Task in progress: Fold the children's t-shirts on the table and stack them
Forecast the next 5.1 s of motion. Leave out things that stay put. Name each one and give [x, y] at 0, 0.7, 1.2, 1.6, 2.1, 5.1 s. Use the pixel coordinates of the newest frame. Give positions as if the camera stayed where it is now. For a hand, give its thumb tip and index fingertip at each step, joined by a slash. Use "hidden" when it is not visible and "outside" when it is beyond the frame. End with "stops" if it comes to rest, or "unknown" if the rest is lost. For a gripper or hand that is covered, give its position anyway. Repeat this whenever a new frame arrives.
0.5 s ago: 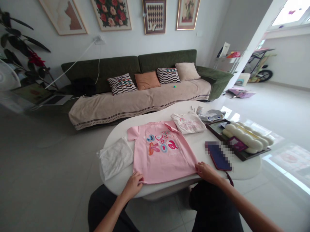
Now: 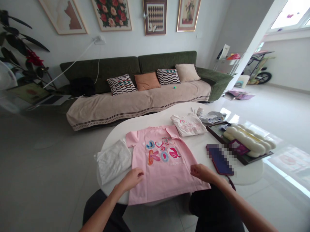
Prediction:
pink children's t-shirt with colorful print: [163, 161] [161, 157] [160, 153] [160, 154] [160, 154] [167, 158]
left hand: [142, 178]/[145, 178] [132, 136]/[131, 131] [130, 133]/[128, 135] [128, 137]/[127, 138] [148, 150]/[147, 141] [151, 128]/[151, 127]
right hand: [193, 174]/[192, 176] [174, 142]/[174, 141] [183, 136]/[189, 129] [158, 155]/[158, 146] [153, 164]/[152, 153] unknown

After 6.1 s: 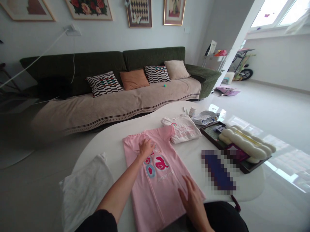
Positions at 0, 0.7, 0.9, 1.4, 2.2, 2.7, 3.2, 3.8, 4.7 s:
pink children's t-shirt with colorful print: [157, 173] [151, 178] [151, 179] [151, 177] [149, 180] [147, 193] [145, 201] [147, 181] [149, 181]
right hand: [180, 190]/[180, 179] [180, 212]/[170, 196] [178, 216]/[165, 197] [168, 209]/[162, 192] [184, 220]/[171, 200] outside/[169, 225] [165, 180]/[162, 180] [159, 166]/[161, 167] [162, 157]/[164, 161]

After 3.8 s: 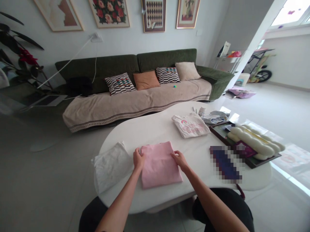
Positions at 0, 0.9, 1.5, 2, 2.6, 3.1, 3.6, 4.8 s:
pink children's t-shirt with colorful print: [160, 165] [162, 165] [161, 166] [161, 169] [166, 179] [171, 168] [172, 173] [190, 125]
left hand: [145, 153]/[144, 147] [165, 162]/[164, 152] [157, 156]/[152, 146] [148, 154]/[147, 151] [138, 157]/[141, 151] [156, 172]/[155, 171] [160, 179]/[159, 177] [185, 131]/[182, 129]
right hand: [171, 154]/[172, 155] [173, 146]/[175, 150] [165, 152]/[165, 144] [162, 166]/[162, 152] [171, 161]/[166, 153] [188, 165]/[190, 162] [188, 173]/[189, 175] [206, 126]/[203, 121]

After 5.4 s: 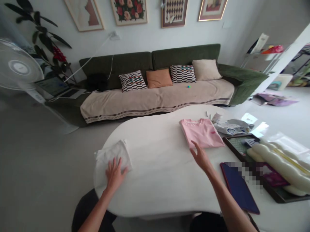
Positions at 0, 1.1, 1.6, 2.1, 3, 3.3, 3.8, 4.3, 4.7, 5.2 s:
light grey children's t-shirt: [112, 159] [162, 206] outside [137, 95] [155, 176] [155, 175] [158, 175] [156, 176] [157, 173] [157, 166]
left hand: [128, 167]/[124, 159] [140, 218]/[147, 218] unknown
right hand: [191, 150]/[191, 142] outside outside [245, 39]/[228, 62] [183, 191]/[178, 190] [172, 164]/[170, 161] [185, 148]/[185, 144] [160, 165]/[163, 154] [160, 162]/[162, 152] unknown

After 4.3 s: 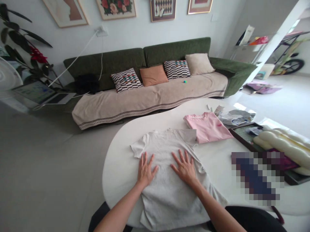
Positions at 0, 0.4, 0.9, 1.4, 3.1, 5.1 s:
light grey children's t-shirt: [170, 177] [172, 174] [170, 166] [170, 166] [171, 170] [174, 168]
left hand: [156, 167]/[154, 155] [158, 141]/[157, 136] [159, 136]/[155, 130] [165, 200]/[164, 180] [130, 150]/[131, 149] [145, 131]/[146, 132]

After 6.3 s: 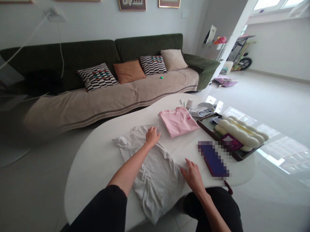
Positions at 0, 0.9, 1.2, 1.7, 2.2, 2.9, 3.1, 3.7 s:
light grey children's t-shirt: [154, 171] [145, 173] [146, 172] [145, 172] [146, 173] stops
left hand: [159, 134]/[157, 129] [125, 143]/[125, 141] [123, 142]/[120, 138] [136, 128]/[135, 129] [143, 136]/[141, 131] [146, 148]/[141, 138] [149, 164]/[145, 149] outside/[155, 208]
right hand: [184, 168]/[184, 159] [173, 200]/[158, 188] [167, 204]/[158, 193] [165, 196]/[156, 184] [160, 181]/[153, 169] [156, 218]/[155, 188] [172, 227]/[159, 202] [178, 214]/[163, 204]

